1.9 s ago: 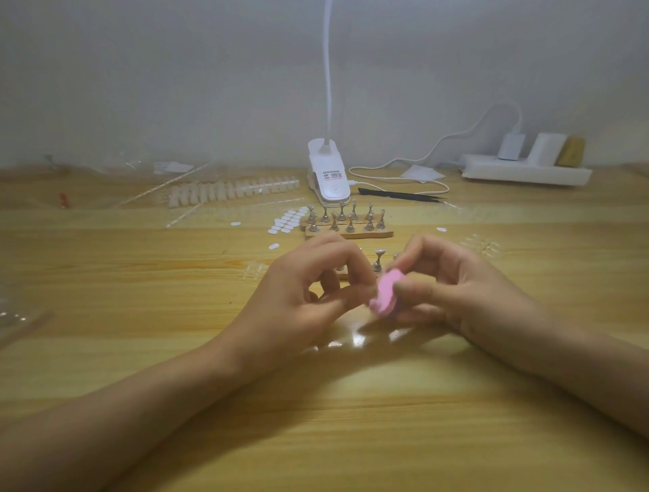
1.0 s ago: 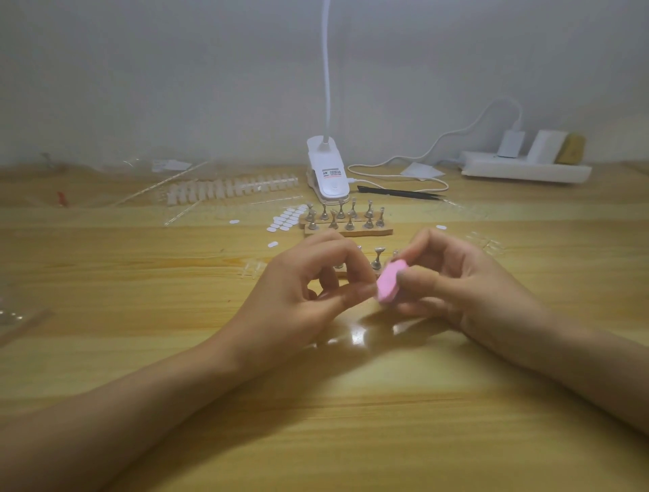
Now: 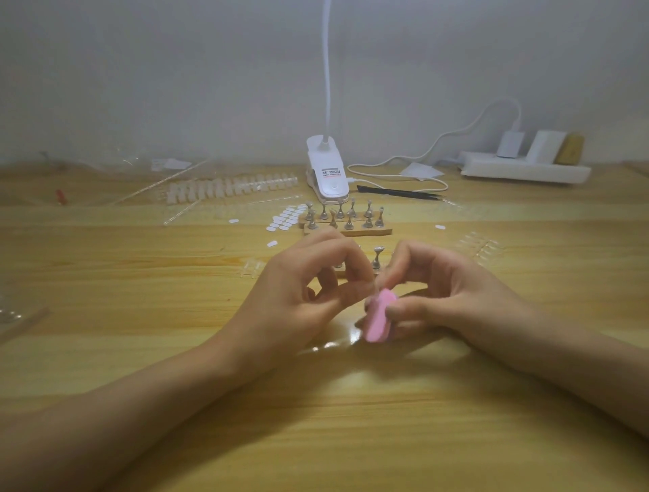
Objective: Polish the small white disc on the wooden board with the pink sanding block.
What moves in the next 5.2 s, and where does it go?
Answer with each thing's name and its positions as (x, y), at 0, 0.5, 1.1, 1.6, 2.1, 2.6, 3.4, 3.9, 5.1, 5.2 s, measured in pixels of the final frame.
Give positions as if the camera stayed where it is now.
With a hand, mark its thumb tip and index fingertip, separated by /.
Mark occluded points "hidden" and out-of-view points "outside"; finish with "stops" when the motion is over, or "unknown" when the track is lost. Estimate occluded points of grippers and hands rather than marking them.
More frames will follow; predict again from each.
pink sanding block: (379, 315) (386, 288) (422, 232) (445, 257) stops
translucent false nail tip: (376, 287) (375, 283) (376, 289) (366, 273) (320, 219) (320, 247) (313, 264) stops
clear plastic strip of nail tips: (251, 267) (251, 267) (251, 267) hidden hidden hidden hidden hidden (250, 268) (251, 237)
wooden board with five metal nail stands: hidden hidden (358, 273) (358, 273) (358, 273) (346, 280) (343, 286) (343, 284) (342, 275) (342, 275)
left hand: (378, 287)/(369, 292) (374, 284)/(368, 292) (380, 290)/(372, 298) (368, 267)/(356, 280) (315, 201)/(317, 232) (325, 277)/(324, 219) (322, 271)/(318, 210) (325, 265)/(317, 207) (247, 265)/(241, 251) (256, 242)/(243, 227)
right hand: (382, 299)/(389, 283) (383, 284)/(396, 274) (440, 228)/(437, 218) (382, 271)/(371, 226) (311, 237)/(317, 215) (313, 259)/(320, 244) (307, 275)/(311, 262) (312, 278)/(308, 247) (379, 275)/(339, 224) (368, 273)/(339, 211)

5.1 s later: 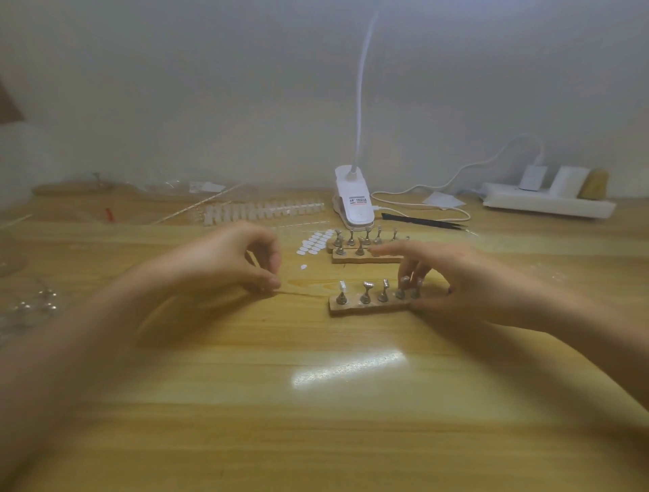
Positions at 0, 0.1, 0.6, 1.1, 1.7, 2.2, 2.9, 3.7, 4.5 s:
pink sanding block: (477, 292) (477, 292) (477, 292) (477, 292) (477, 292) (477, 292) (477, 292) (414, 304) (395, 329)
clear plastic strip of nail tips: (283, 290) (287, 262) (367, 263) (367, 289) hidden hidden (377, 337) stops
left hand: (279, 287)/(275, 273) (291, 266)/(279, 252) (363, 280)/(359, 267) (375, 282)/(367, 276) (389, 299)/(378, 308) (378, 294)/(370, 300) (388, 311)/(375, 313) (390, 311)/(385, 312) (392, 308)/(387, 312)
right hand: (405, 303)/(371, 253) (396, 301)/(370, 241) (393, 268)/(380, 250) (386, 288)/(381, 289) (391, 315)/(378, 283) (415, 287)/(368, 283) (447, 266)/(450, 256) (404, 305)/(413, 285) (390, 312)/(408, 305)

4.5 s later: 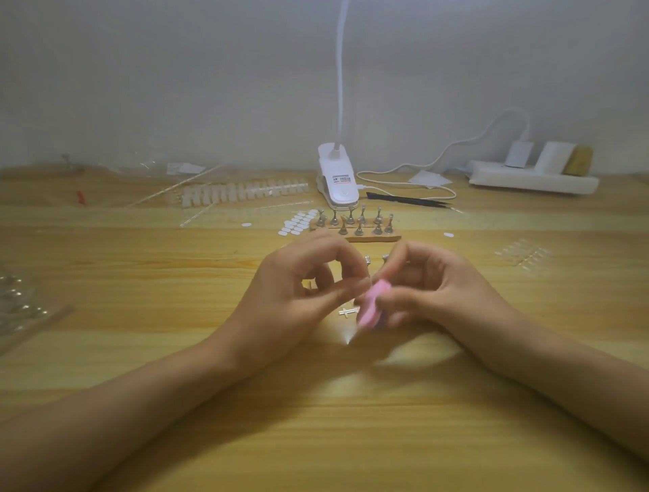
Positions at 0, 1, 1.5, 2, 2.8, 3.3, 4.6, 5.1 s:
pink sanding block: (373, 304) (381, 295) (372, 316) (380, 294) (383, 298) (374, 315) (382, 293) (372, 326)
right hand: (369, 288)/(387, 281) (373, 285)/(388, 272) (369, 289)/(384, 285) (376, 281)/(390, 276) (378, 276)/(390, 275) (373, 290)/(386, 289) (384, 274)/(396, 271) (365, 296)/(381, 293)

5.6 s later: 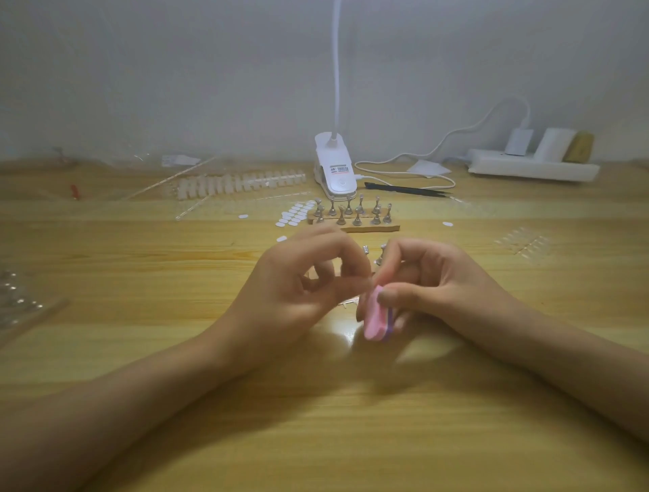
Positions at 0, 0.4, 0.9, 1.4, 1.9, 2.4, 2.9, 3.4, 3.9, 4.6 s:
pink sanding block: (377, 312) (436, 217) (432, 232) stops
translucent false nail tip: (371, 280) (363, 268) (356, 259) (366, 238) (348, 255) (347, 253) (347, 254) (347, 254) (341, 247) (341, 247)
clear plastic strip of nail tips: (349, 301) (349, 301) (349, 301) (349, 301) (349, 301) (349, 301) (349, 301) (349, 301) (349, 301) (362, 303)
left hand: (374, 282)/(367, 288) (365, 263)/(353, 271) (372, 250)/(356, 263) (361, 275)/(348, 217) (352, 260)/(344, 218) (354, 264)/(341, 219) (348, 264)/(339, 220) (349, 264)/(342, 223) (339, 278)/(336, 211) (366, 310)/(355, 285)
right hand: (368, 287)/(382, 285) (435, 213)/(446, 201) (359, 270)/(358, 248) (367, 246)/(363, 230) (351, 262)/(343, 250) (352, 253)/(347, 241) (345, 259)/(345, 247) (343, 261)/(349, 253) (383, 293)/(383, 283) (369, 301)/(364, 284)

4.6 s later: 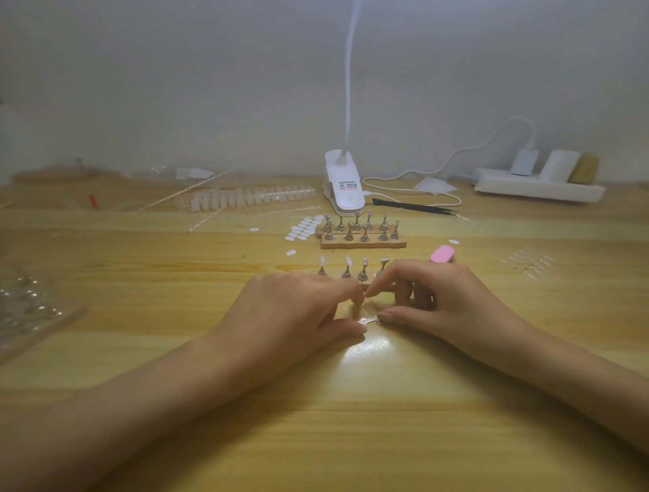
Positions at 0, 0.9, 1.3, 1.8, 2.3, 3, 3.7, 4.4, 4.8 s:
pink sanding block: (442, 256) (442, 256) (442, 256) (442, 256) (402, 288) (369, 309) (369, 338) (388, 285) (376, 308)
translucent false nail tip: hidden (375, 304) (375, 281) (360, 256) (366, 265) (371, 282) (372, 278) (370, 283) (372, 284)
clear plastic strip of nail tips: (370, 320) (374, 319) (354, 321) stops
left hand: (373, 326)/(363, 301) (372, 323)/(365, 280) (374, 289)/(366, 282) (357, 259)/(361, 245) (368, 264)/(356, 269) (375, 285)/(366, 286) stops
right hand: (376, 317)/(372, 300) (376, 305)/(378, 308) (372, 279)/(374, 318) (438, 241)/(429, 232) (394, 293)/(383, 279) (368, 290)/(374, 256) (363, 319)/(354, 248) (397, 274)/(388, 222) (379, 285)/(372, 226)

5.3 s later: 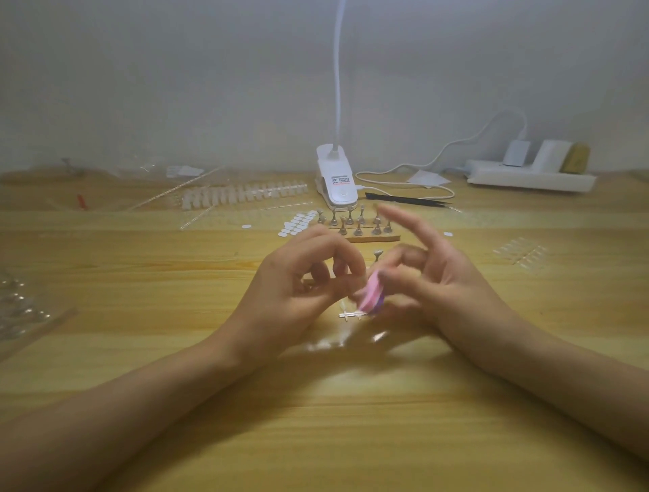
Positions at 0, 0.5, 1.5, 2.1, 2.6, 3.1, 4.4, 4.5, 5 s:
pink sanding block: (372, 291) (379, 278) (374, 281) (392, 258) (385, 263) (377, 273) (375, 281) (377, 275) (381, 263)
right hand: (377, 272)/(376, 205) (385, 259)/(384, 201) (382, 263)/(386, 195) (397, 251)/(402, 194) (390, 248)/(386, 198) (385, 255)/(407, 250) (386, 261)/(410, 262) (385, 263)/(411, 262) (388, 259)/(414, 260)

